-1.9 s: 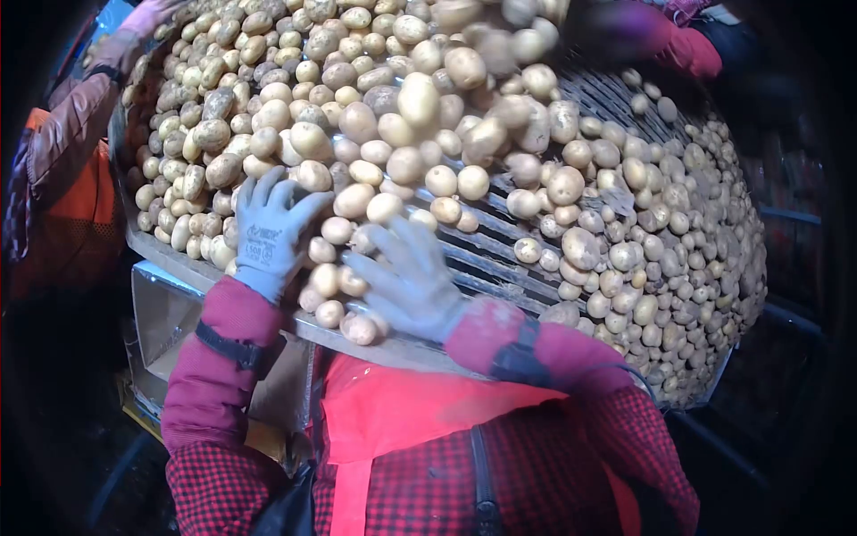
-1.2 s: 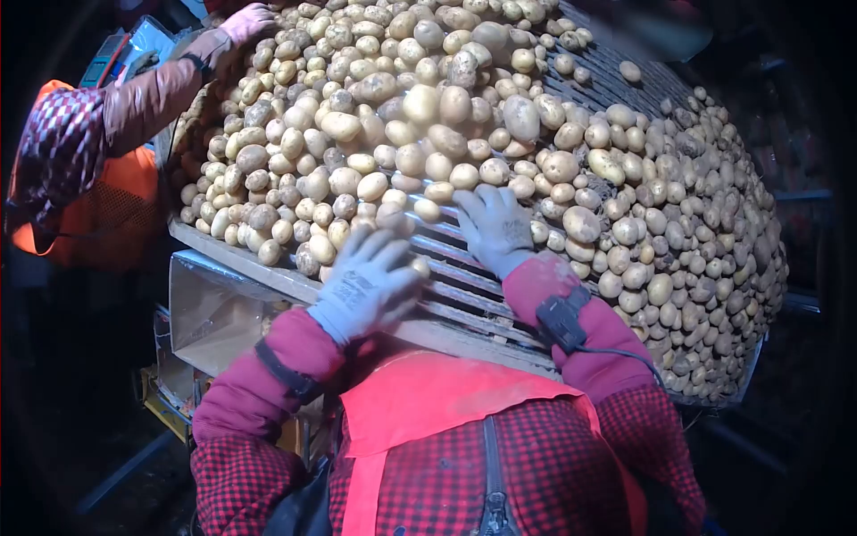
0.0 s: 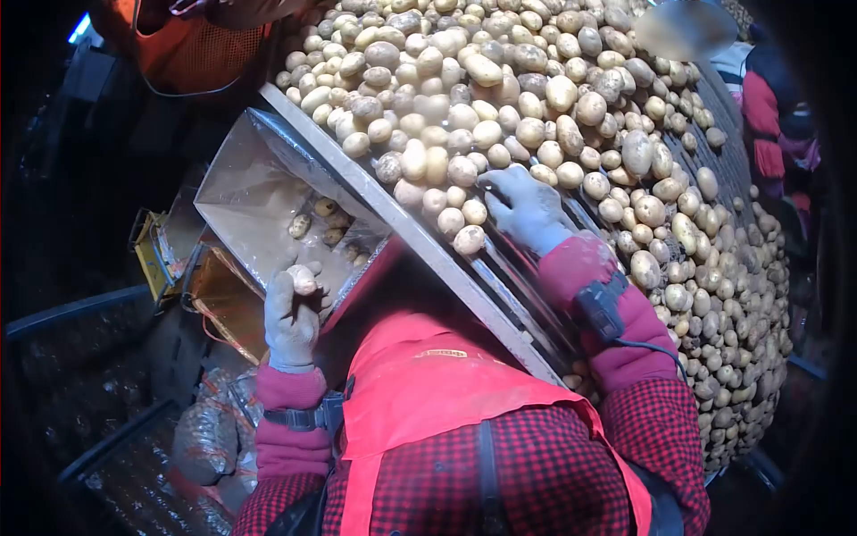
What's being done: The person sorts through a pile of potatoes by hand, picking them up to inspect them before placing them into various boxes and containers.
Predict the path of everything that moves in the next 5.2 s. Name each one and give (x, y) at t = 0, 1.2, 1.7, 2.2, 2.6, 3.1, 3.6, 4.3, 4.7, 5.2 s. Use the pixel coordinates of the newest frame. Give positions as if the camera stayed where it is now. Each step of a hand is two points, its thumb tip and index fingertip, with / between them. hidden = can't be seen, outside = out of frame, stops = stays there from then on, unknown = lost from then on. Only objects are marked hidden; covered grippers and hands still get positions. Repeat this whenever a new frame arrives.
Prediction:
handful of small potatoes: hidden (307, 328) (455, 345) (588, 390) (625, 351) (546, 292) (356, 246) (256, 362) (259, 349) hidden
oblong pinkish potato: hidden hidden hidden hidden hidden hidden hidden (507, 207) (514, 213) (515, 260)
left hand: (287, 277)/(296, 251) (271, 398)/(249, 389) (289, 230)/(274, 194) (632, 201)/(672, 178) (636, 307)/(667, 291) (554, 302)/(568, 290) (324, 227)/(365, 225) (233, 364)/(249, 349) (240, 349)/(250, 335) (190, 196)/(172, 180)
right hand: (488, 198)/(485, 182) (294, 312)/(292, 311) (460, 316)/(445, 287) (613, 380)/(602, 354) (615, 355)/(642, 329) (579, 309)/(577, 279) (631, 243)/(639, 226) (508, 208)/(504, 189) (521, 210)/(505, 195) (549, 245)/(515, 226)

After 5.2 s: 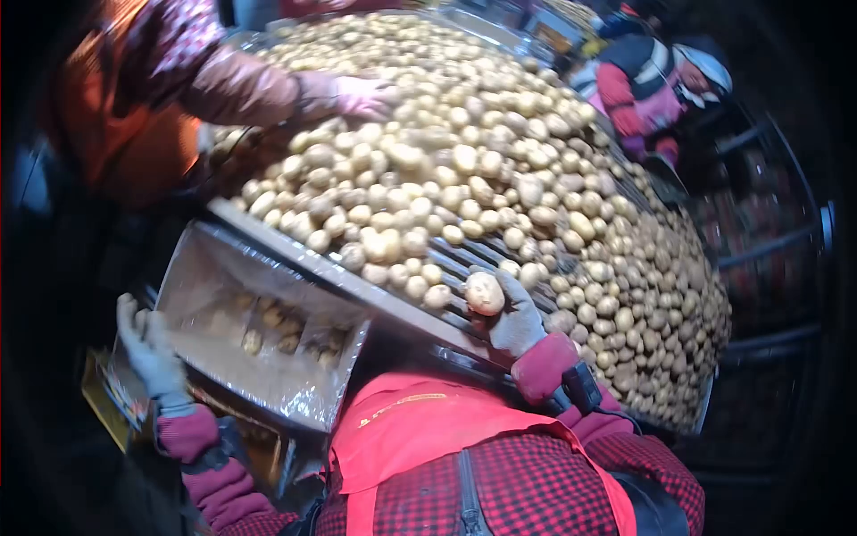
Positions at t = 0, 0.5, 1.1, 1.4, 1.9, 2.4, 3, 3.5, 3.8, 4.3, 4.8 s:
oblong pinkish potato: (485, 292) (483, 273) (512, 276) (522, 278) (530, 241) (531, 239) (521, 234) (524, 199) (526, 201) (525, 227) (526, 215)
large long pale potato: hidden hidden (536, 220) (536, 250) (542, 218) (539, 214) (528, 212) (525, 187) (527, 188) (532, 207) (533, 196)
pale yellow potato: hidden hidden hidden hidden hidden (553, 219) (546, 213) (537, 185) (539, 187) (551, 210) (543, 206)
round golden potato: hidden hidden hidden hidden hidden hidden hidden hidden (520, 118) (575, 167) (531, 161)
left hand: (163, 316)/(135, 300) (500, 271)/(492, 256) (506, 232)/(518, 247) (527, 240)/(536, 252) (536, 209)/(551, 221) (531, 207)/(544, 223) (516, 194)/(534, 212) (517, 177)/(536, 208) (521, 180)/(539, 208) (520, 194)/(540, 221) (525, 190)/(546, 214)
right hand: (505, 270)/(475, 268) (534, 226)/(539, 203) (544, 221)/(525, 207) (544, 256)/(538, 227) (564, 213)/(568, 202) (558, 211)/(555, 199) (575, 185)/(572, 174) (513, 100)/(516, 87) (508, 118)/(511, 110) (566, 172)/(564, 151) (536, 168)/(530, 155)

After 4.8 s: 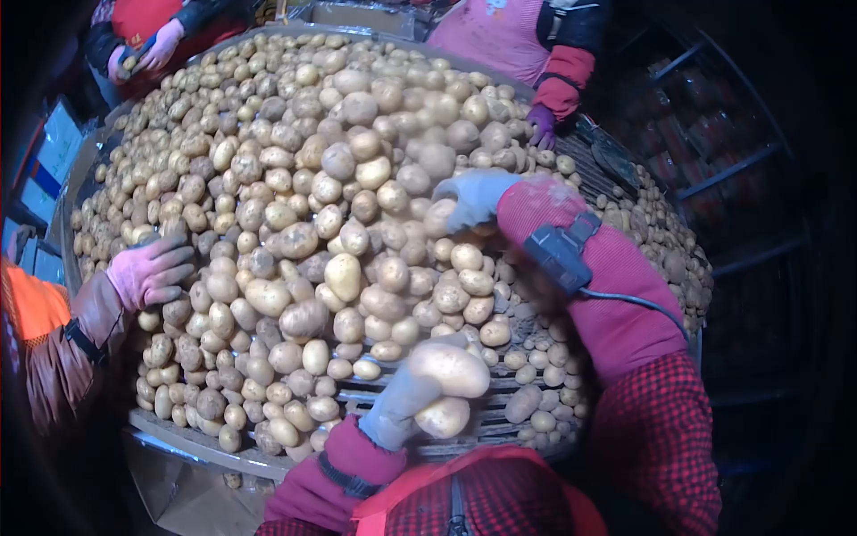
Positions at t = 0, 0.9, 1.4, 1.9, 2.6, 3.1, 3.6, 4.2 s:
oblong pinkish potato: (442, 417) (422, 383) (370, 450) (382, 528) outside outside hidden hidden
large long pale potato: (449, 370) (414, 336) (326, 415) (284, 527) outside outside hidden hidden
pale yellow potato: (469, 358) (446, 349) (383, 411) (319, 513) (311, 534) outside hidden hidden
round golden potato: (443, 217) (505, 251) (497, 417) (401, 473) (369, 479) outside hidden hidden
large blemished potato: hidden (500, 200) (513, 361) (396, 428) (348, 443) outside outside outside
pale oval potato: hidden (465, 219) (445, 387) (345, 459) (310, 471) outside hidden hidden
left hand: (431, 381)/(474, 383) (391, 342)/(434, 325) (344, 447)/(354, 396) outside/(285, 495) outside/(297, 526) outside outside outside
right hand: (453, 231)/(441, 203) (510, 209)/(471, 207) (521, 390)/(458, 366) (480, 441)/(427, 432) (420, 448)/(377, 441) outside outside outside

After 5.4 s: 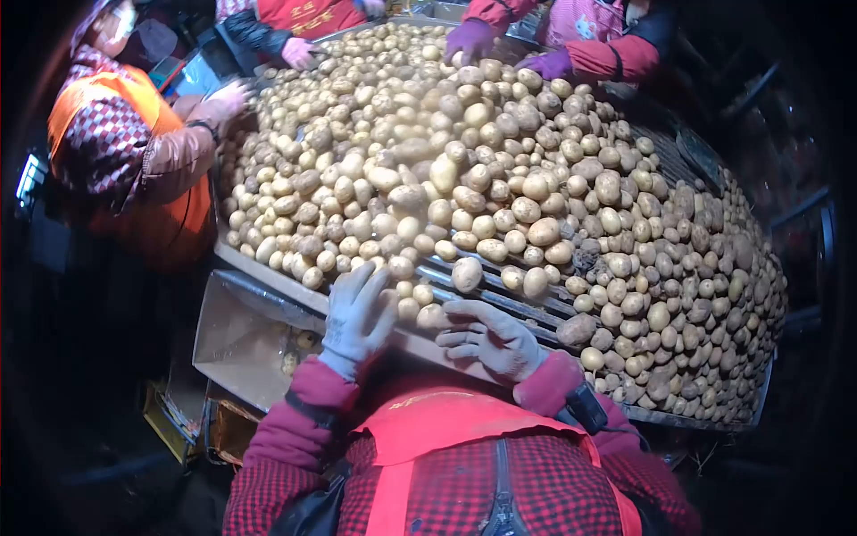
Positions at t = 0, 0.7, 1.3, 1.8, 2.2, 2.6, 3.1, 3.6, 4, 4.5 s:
handful of tan potatoes: hidden hidden hidden hidden (453, 234) (474, 244) (489, 241) (500, 262) (480, 304) (475, 313)
round yellow potato: hidden hidden (619, 176) (584, 164) (579, 174) (566, 194) (562, 193) (581, 258) (554, 306) (539, 314)
large pinkish potato: hidden hidden hidden hidden hidden hidden hidden (571, 215) (514, 262) (501, 275)
left hand: (387, 306)/(379, 269) (454, 154)/(454, 140) (570, 189)/(571, 168) (524, 233)/(551, 208) (430, 204)/(455, 203) (468, 213)/(484, 216) (476, 204)/(499, 208) (503, 226)/(510, 229) (497, 255)/(505, 264) (491, 277)/(504, 274)
right hand: (465, 332)/(447, 309) (533, 280)/(485, 284) (611, 177)/(619, 159) (580, 165)/(584, 155) (577, 173)/(579, 160) (568, 201)/(563, 180) (564, 197)/(563, 182) (584, 212)/(556, 208) (530, 272)/(517, 243) (519, 275)/(503, 249)

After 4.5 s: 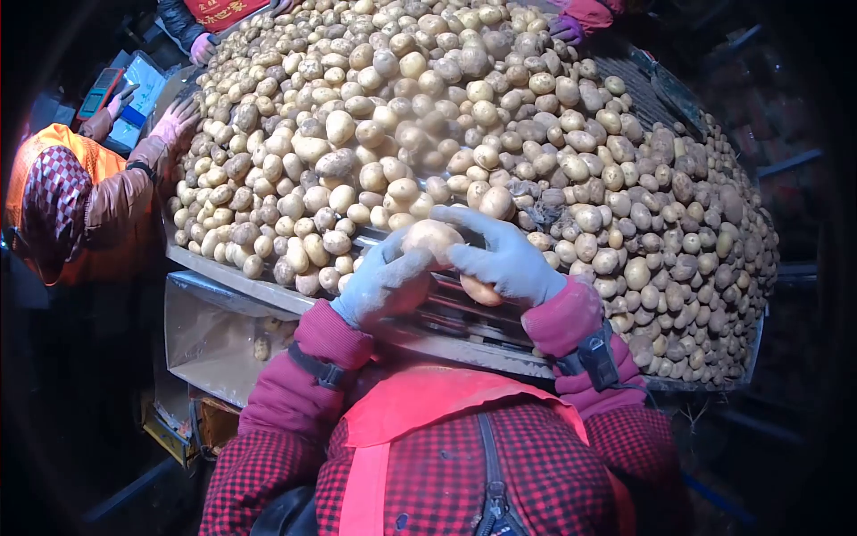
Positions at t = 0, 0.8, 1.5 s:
handful of tan potatoes: (406, 291) (249, 392) hidden
large pinkish potato: (433, 244) (231, 347) hidden
left hand: (418, 249)/(439, 241) (221, 373)/(227, 337) (234, 433)/(232, 434)
right hand: (451, 244)/(435, 212) (216, 320)/(211, 307) (228, 352)/(223, 344)

